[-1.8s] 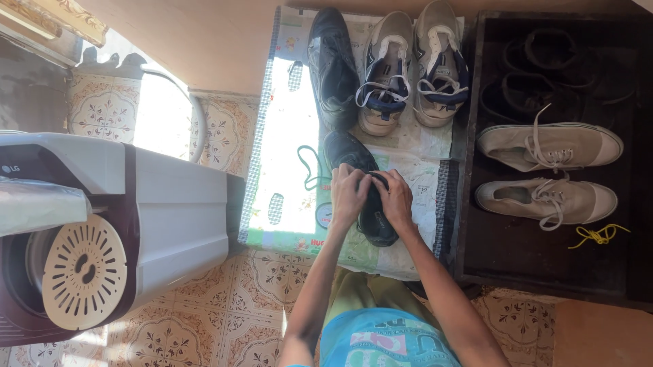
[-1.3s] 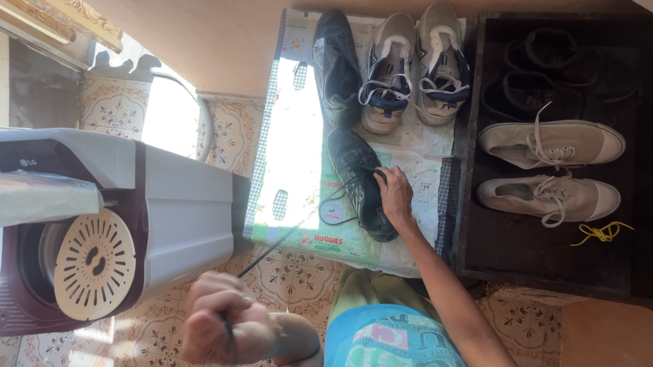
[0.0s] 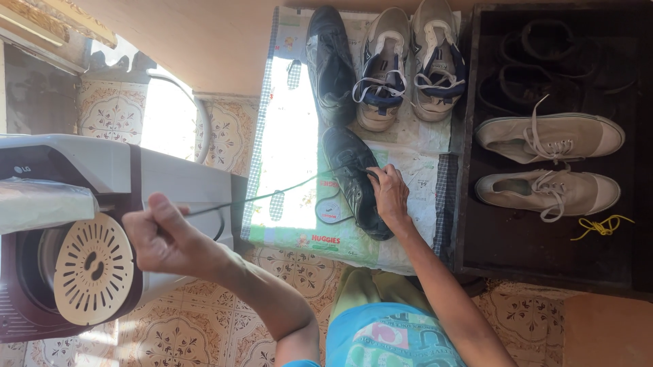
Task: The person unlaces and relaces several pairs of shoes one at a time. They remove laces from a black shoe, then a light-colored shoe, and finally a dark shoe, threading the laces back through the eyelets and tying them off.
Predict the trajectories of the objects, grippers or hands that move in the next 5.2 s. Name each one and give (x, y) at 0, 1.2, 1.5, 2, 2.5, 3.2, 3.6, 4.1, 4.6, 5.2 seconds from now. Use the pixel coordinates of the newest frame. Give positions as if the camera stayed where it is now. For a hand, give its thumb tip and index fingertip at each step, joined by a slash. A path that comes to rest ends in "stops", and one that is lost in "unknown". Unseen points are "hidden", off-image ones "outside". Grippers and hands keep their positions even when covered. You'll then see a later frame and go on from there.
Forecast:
black lace-up shoe: (357, 182) (357, 190) (351, 197) (327, 210) (338, 199) (331, 189) (338, 183) (353, 176) (484, 211) (545, 265)
black shoelace: (291, 188) (309, 186) (272, 208) (311, 189) (301, 153) (356, 185) hidden hidden hidden hidden
beige canvas sneaker: (547, 194) (547, 194) (547, 194) (547, 194) (547, 194) (547, 194) (547, 194) (547, 194) (547, 194) (541, 209)
left hand: (195, 181)/(210, 200) (297, 197)/(292, 195) (216, 234)/(220, 229) (295, 189)/(295, 177) (303, 162)/(315, 173) (332, 199)/(347, 194) (362, 220)/(363, 212) (358, 211)/(332, 183) (422, 224)/(454, 190) (504, 210)/(514, 202)
right hand: (369, 178)/(369, 168) (370, 188)/(370, 166) (362, 194)/(359, 154) (325, 183)/(328, 180) (365, 200)/(350, 174) (355, 208)/(356, 171) (377, 217)/(368, 197) (369, 213)/(366, 211) (619, 248)/(621, 230) (552, 261)/(560, 250)

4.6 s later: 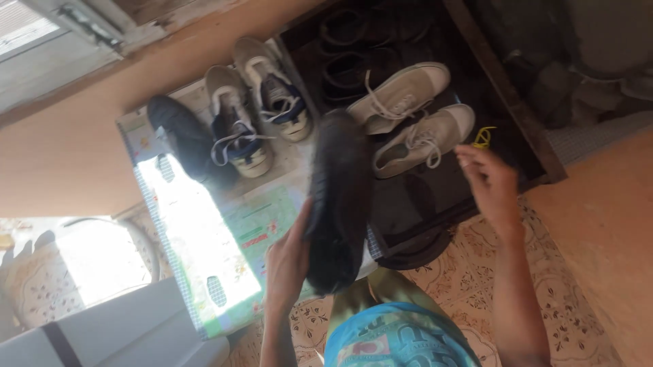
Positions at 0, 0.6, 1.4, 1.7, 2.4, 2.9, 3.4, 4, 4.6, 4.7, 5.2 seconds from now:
black lace-up shoe: (339, 202) (442, 196) (448, 185) stops
beige canvas sneaker: (424, 141) (421, 149) (283, 199) (283, 218) (283, 220) (279, 227) (286, 224) (286, 223) stops
off-white shoelace: (423, 143) (423, 143) (423, 143) (423, 143) (272, 224) (290, 217) (292, 216) (296, 212) (300, 205) stops
left hand: (306, 240)/(305, 200) (396, 167)/(399, 156) (302, 225)/(284, 210) (301, 236)/(276, 223) (231, 241)/(240, 241) (279, 236)/(264, 227) (295, 229)/(289, 226) (295, 227)/(290, 223) (295, 222)/(288, 219) (298, 219)/(290, 216) (218, 255)/(232, 256)
right hand: (455, 161)/(450, 146) (441, 191)/(443, 178) (317, 197)/(296, 174) (305, 212)/(287, 199) (304, 219)/(279, 206) (302, 228)/(293, 223) (298, 225)/(292, 221) (294, 221)/(294, 215) (299, 206)/(300, 206) (297, 209)/(299, 208) (308, 144)/(317, 134)

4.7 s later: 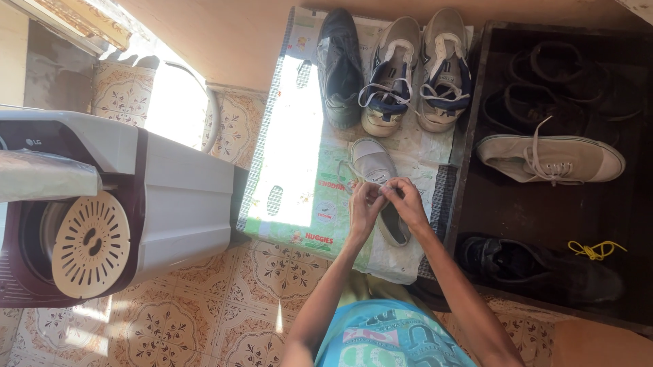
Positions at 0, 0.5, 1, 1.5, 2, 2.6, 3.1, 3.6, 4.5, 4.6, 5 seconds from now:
left hand: (384, 197)/(378, 189) (297, 174)/(304, 183) (371, 198)/(372, 179) (375, 203)/(382, 182) (380, 203)/(380, 184) (378, 200)/(382, 189) (380, 199)/(381, 185) (385, 199)/(383, 191) (331, 202)/(343, 218) (340, 201)/(346, 209) (365, 193)/(366, 175)
right hand: (387, 188)/(387, 188) (455, 143)/(465, 141) (391, 195)/(388, 184) (392, 188)/(390, 183) (390, 190)/(386, 190) (389, 188)/(387, 187) (389, 187)/(390, 184) (392, 188)/(394, 184) (406, 177)/(409, 174) (403, 179)/(406, 177) (391, 186)/(393, 183)

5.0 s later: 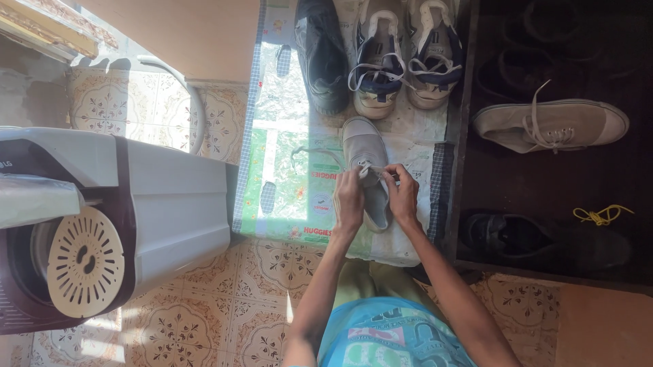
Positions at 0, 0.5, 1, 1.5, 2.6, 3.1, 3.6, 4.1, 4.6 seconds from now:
off-white shoelace: (365, 168) (360, 173) (363, 179) (358, 175) (357, 177) (356, 176) (390, 171) (374, 169) (371, 166)
left hand: (359, 183)/(357, 165) (354, 182)/(347, 165) (353, 183)/(347, 163) (355, 182)/(345, 164) (355, 184)/(342, 167) (355, 183)/(343, 168) (342, 180)/(337, 167) (359, 177)/(361, 163) (359, 182)/(360, 174)
right hand: (385, 173)/(387, 170) (369, 183)/(361, 170) (377, 199)/(379, 194) (366, 182)/(361, 171) (375, 182)/(365, 172) (364, 186)/(358, 176) (442, 151)/(439, 166) (375, 192)/(382, 175) (368, 188)/(373, 168)

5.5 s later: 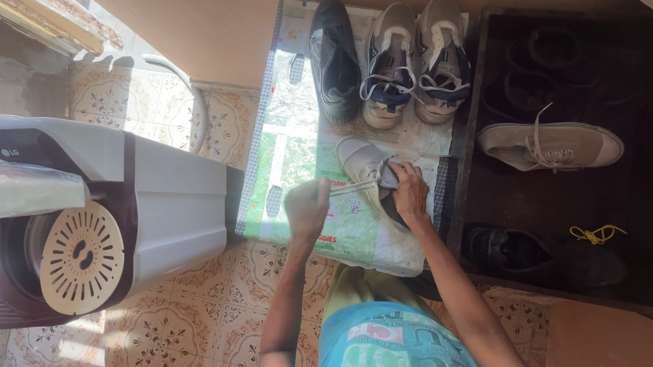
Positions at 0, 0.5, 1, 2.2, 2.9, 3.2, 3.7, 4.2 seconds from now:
off-white shoelace: (357, 186) (381, 170) (376, 192) (381, 173) (386, 172) (384, 170) (350, 176) (382, 155)
left hand: (317, 179)/(317, 196) (392, 182)/(380, 170) (358, 219)/(356, 222) (381, 187)/(381, 179) (379, 169)/(377, 163) (379, 172)/(377, 176) (299, 183)/(305, 203) (381, 168)/(377, 158)
right hand: (402, 188)/(394, 164) (392, 186)/(391, 176) (390, 177)/(389, 171) (396, 173)/(397, 169) (394, 171)/(396, 166) (394, 172)/(393, 164) (396, 166)/(397, 157) (391, 171)/(392, 158)

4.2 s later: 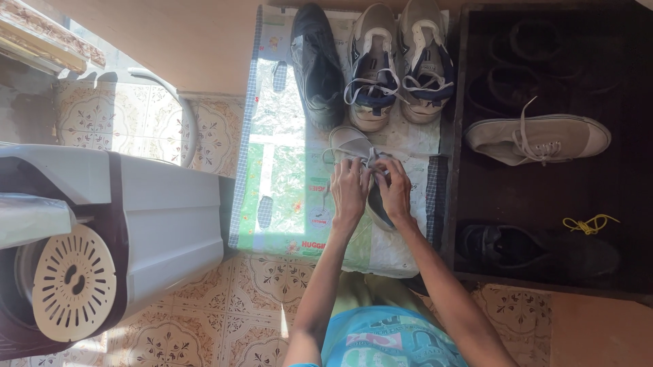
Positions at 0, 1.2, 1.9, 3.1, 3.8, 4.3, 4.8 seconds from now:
black lace-up shoe: (538, 251) (538, 251) (538, 251) (538, 251) (538, 251) (538, 251) (548, 264)
beige canvas sneaker: (364, 177) (359, 179) (360, 183) (358, 182) (362, 180) (362, 174) (390, 190)
off-white shoelace: (367, 159) (357, 166) (342, 194) (362, 201) (367, 201) hidden hidden
left hand: (368, 172)/(363, 162) (355, 165)/(355, 173) (316, 192)/(326, 195) (347, 212)/(341, 190) (364, 215)/(359, 203) (361, 200)/(341, 182) (372, 207)/(375, 182)
right hand: (379, 174)/(379, 161) (371, 175)/(377, 152) (348, 185)/(347, 170) (366, 221)/(366, 212) (377, 215)/(374, 202) (420, 226)/(418, 211) (549, 261)/(562, 250)

